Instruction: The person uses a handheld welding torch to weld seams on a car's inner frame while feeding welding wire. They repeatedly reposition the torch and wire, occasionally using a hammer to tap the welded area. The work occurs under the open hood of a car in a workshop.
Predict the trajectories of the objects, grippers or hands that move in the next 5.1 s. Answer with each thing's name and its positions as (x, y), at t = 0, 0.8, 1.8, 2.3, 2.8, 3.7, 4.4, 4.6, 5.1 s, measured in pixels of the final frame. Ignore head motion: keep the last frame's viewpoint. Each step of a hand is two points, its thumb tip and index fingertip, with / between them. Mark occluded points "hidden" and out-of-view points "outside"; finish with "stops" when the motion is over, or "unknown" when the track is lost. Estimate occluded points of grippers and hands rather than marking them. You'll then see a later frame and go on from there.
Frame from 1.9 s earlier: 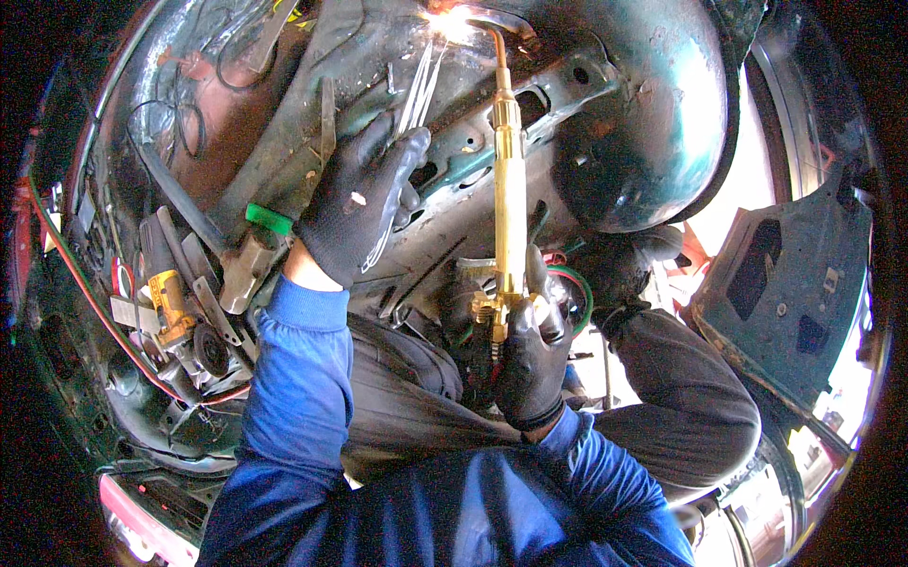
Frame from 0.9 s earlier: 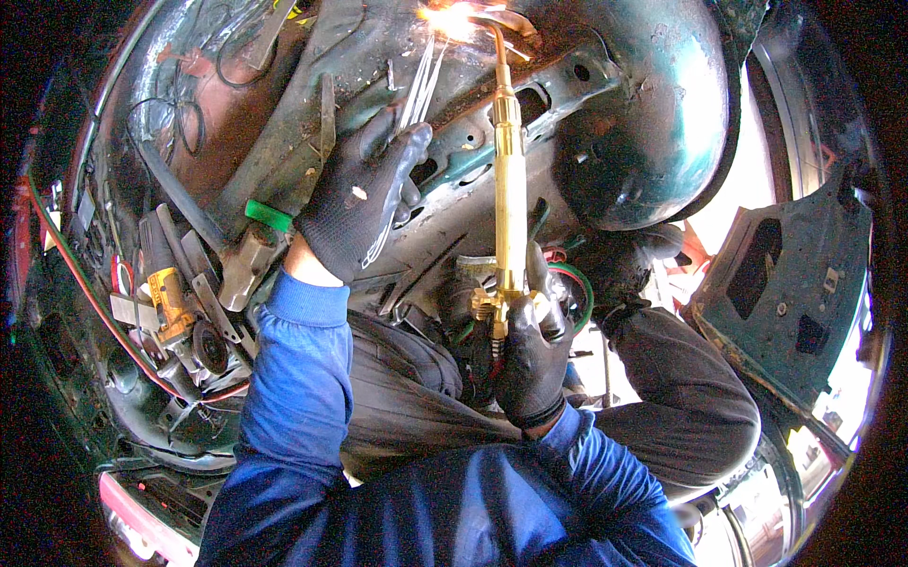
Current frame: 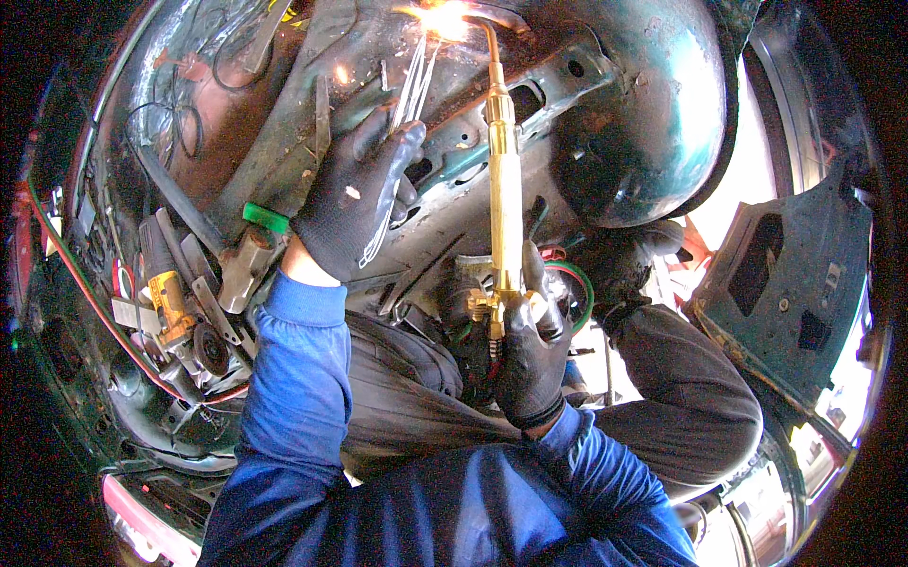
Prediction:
left hand: (419, 133)/(420, 130) (418, 133)/(420, 131) (420, 130)/(423, 132) (420, 124)/(423, 126) (421, 119)/(422, 123) (422, 119)/(425, 129) (423, 120)/(424, 129) (422, 121)/(425, 126) (423, 111)/(425, 137)
right hand: (504, 301)/(519, 251) (504, 299)/(522, 250) (515, 292)/(510, 258) (504, 300)/(518, 250) (521, 288)/(518, 250) (519, 291)/(521, 248) (505, 300)/(520, 247) stops

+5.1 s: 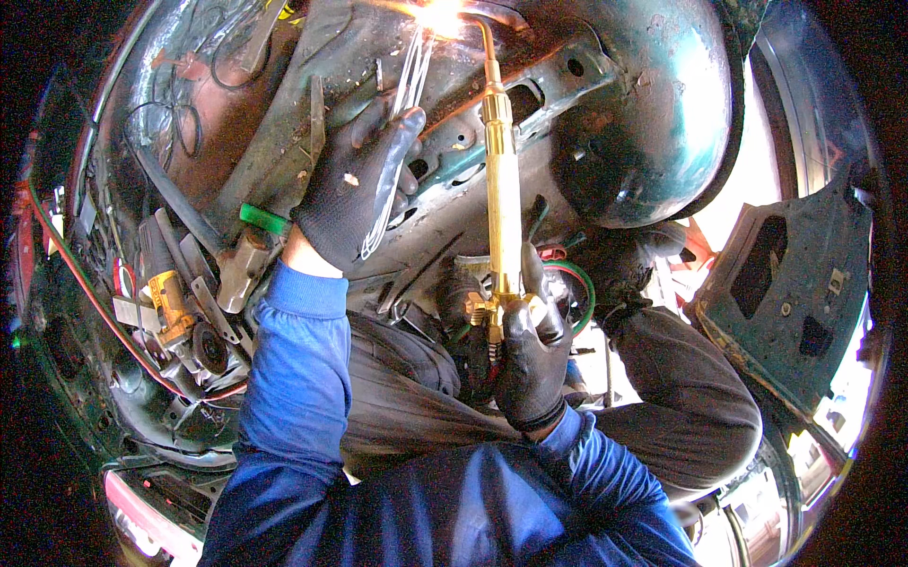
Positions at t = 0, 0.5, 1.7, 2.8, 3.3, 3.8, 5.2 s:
brass gas welding torch: (504, 193) (503, 193) (500, 194) (576, 175) (575, 130) (561, 128) (560, 121)
coil of silver welding wire: (399, 135) (399, 133) (399, 133) (413, 155) (439, 142) stops
left hand: (417, 112)/(421, 138) (416, 112)/(418, 140) (415, 112)/(422, 126) (462, 147)/(472, 148) (494, 156)/(485, 126) (507, 160)/(502, 127) (488, 143)/(504, 127)
right hand: (502, 306)/(518, 251) (513, 294)/(519, 250) (496, 309)/(515, 255) (616, 361)/(633, 286) (615, 304)/(635, 216) (594, 290)/(628, 202) (617, 294)/(621, 207)

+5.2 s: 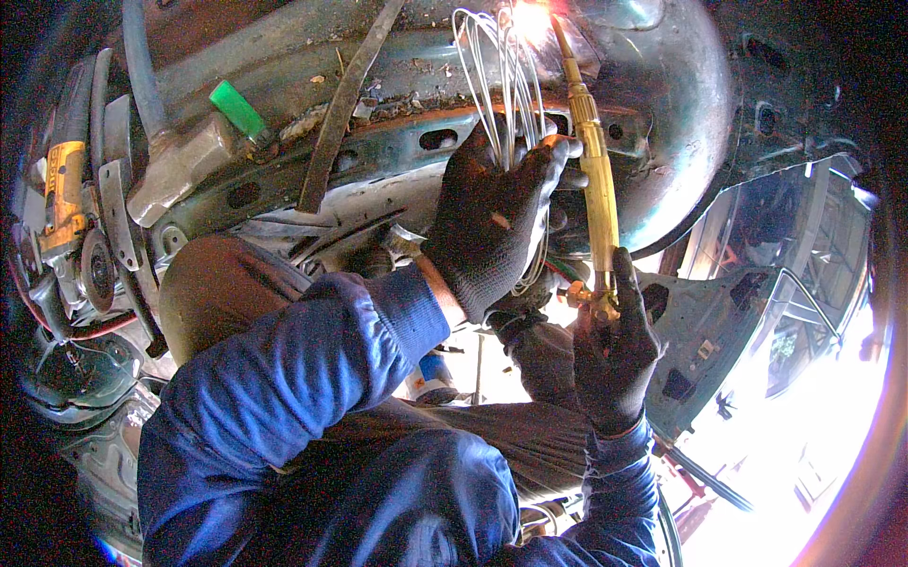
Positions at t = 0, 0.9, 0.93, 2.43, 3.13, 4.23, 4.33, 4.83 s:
brass gas welding torch: (596, 167) (597, 173) (597, 172) (592, 235) (680, 338) (703, 412) (702, 415) (693, 427)
coil of silver welding wire: (511, 128) (513, 131) (512, 131) (408, 121) (289, 143) (316, 141) (337, 182) (318, 260)
left hand: (562, 161)/(564, 150) (568, 160)/(559, 156) (568, 160)/(558, 154) (433, 146)/(437, 132) (240, 215)/(247, 93) (216, 171)/(248, 118) (249, 226)/(254, 166) (264, 276)/(270, 227)
right hand: (586, 314)/(615, 250) (584, 320)/(617, 255) (584, 320)/(617, 254) (553, 412)/(568, 325) (602, 487)/(622, 395) (608, 507)/(642, 432) (608, 512)/(637, 433) (600, 518)/(629, 449)

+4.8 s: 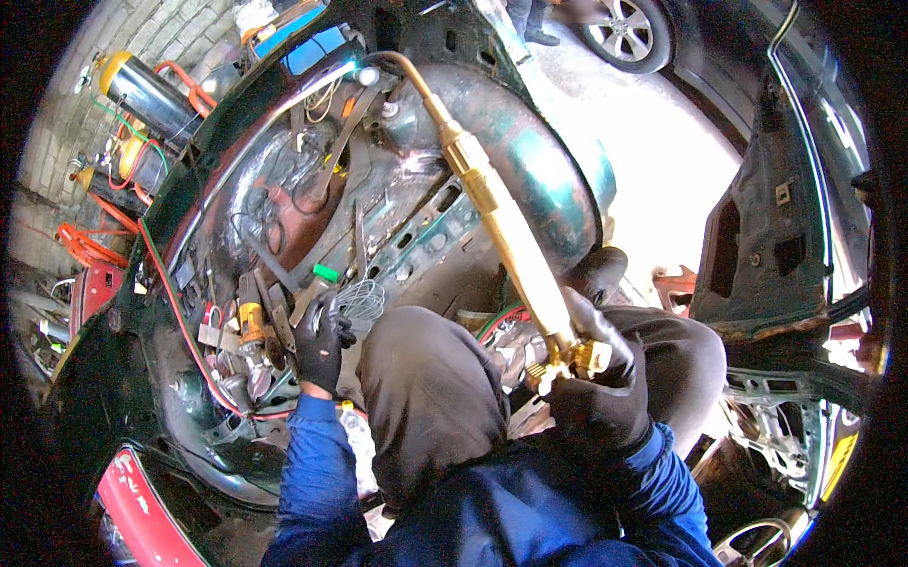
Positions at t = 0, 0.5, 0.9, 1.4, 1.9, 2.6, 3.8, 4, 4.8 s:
brass gas welding torch: (501, 220) (523, 211) (525, 210) (535, 205) (531, 204) (546, 207) (549, 226) (545, 223) (476, 219)
coil of silver welding wire: (359, 303) (347, 290) (352, 274) (363, 256) (343, 227) (331, 243) hidden hidden (353, 275)
left hand: (331, 305)/(338, 297) (340, 296)/(338, 280) (323, 270)/(327, 253) (303, 245)/(314, 241) (303, 241)/(304, 236) (299, 248)/(303, 249) (333, 364)/(329, 341) (324, 367)/(318, 347) (290, 244)/(303, 233)
right hand: (557, 379)/(560, 299) (560, 380)/(573, 298) (567, 381)/(577, 301) (582, 374)/(584, 291) (576, 371)/(582, 286) (584, 367)/(586, 290) (585, 371)/(589, 300) (580, 371)/(585, 301) (502, 321)/(525, 274)

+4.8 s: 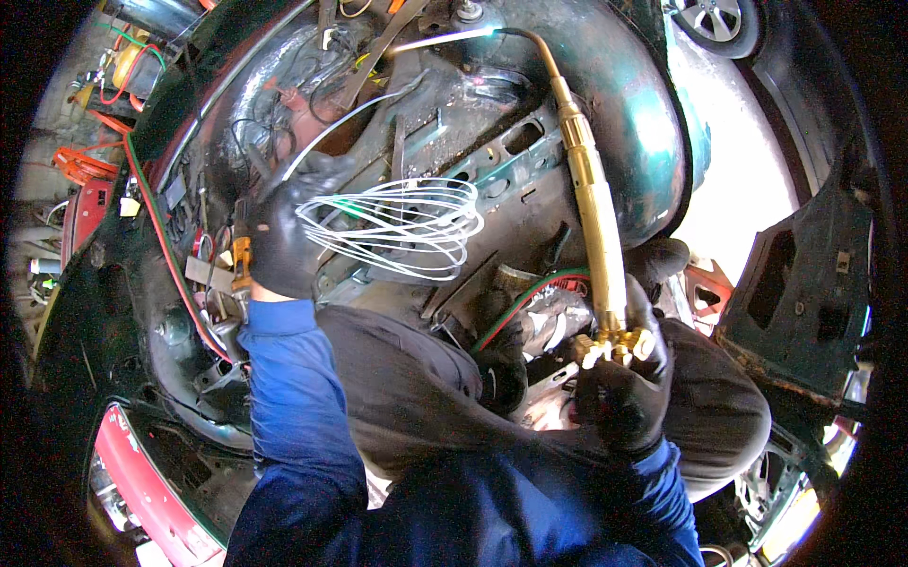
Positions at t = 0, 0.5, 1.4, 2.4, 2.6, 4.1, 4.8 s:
brass gas welding torch: (590, 196) (545, 183) (541, 206) (517, 186) stops
coil of silver welding wire: (393, 227) (442, 229) (419, 246) stops
left hand: (308, 178)/(327, 160) (359, 158)/(395, 170) (383, 166)/(398, 161) (391, 172)/(403, 165) stops
right hand: (606, 353)/(626, 280) (551, 317)/(563, 263) (541, 308)/(561, 266) (504, 274)/(527, 236) (504, 275)/(532, 236) (510, 269)/(528, 230) (511, 270)/(529, 230)

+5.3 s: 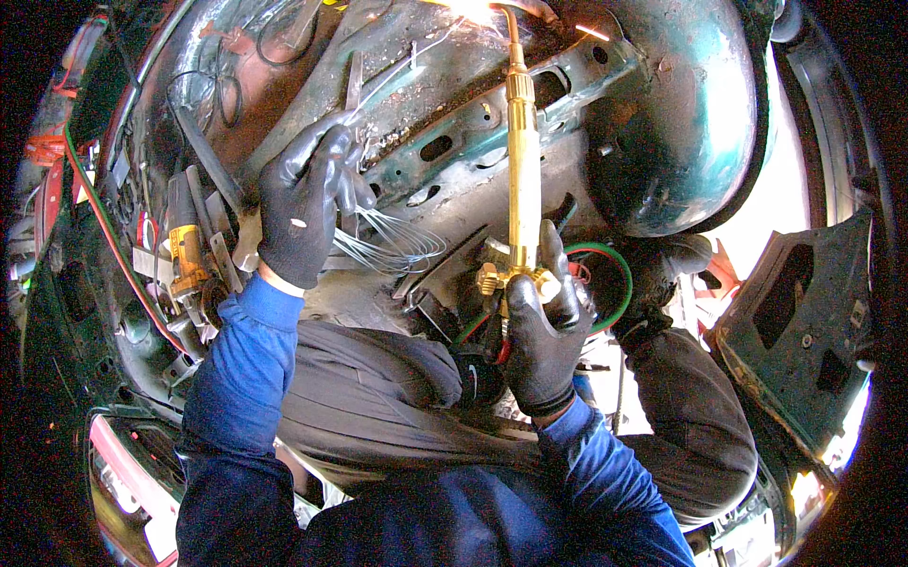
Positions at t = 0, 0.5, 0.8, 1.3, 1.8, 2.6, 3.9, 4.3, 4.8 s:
brass gas welding torch: (524, 159) (524, 158) (524, 158) (526, 157) (525, 158) (526, 159) (517, 170) (585, 323) hidden
coil of silver welding wire: (383, 242) (383, 243) (384, 243) (384, 242) (383, 242) (384, 241) (374, 244) (382, 336) (367, 362)
left hand: (335, 133)/(359, 117) (336, 134)/(358, 118) (336, 133)/(358, 117) (336, 133)/(358, 118) (336, 133)/(358, 118) (338, 130)/(358, 116) (298, 125)/(325, 111) (219, 217)/(265, 207) (269, 255)/(286, 226)
right hand: (509, 286)/(541, 224) (511, 284)/(543, 223) (511, 283)/(543, 224) (514, 284)/(544, 225) (515, 283)/(544, 225) (517, 285)/(542, 224) (525, 338)/(549, 266) (588, 556)/(661, 439) outside

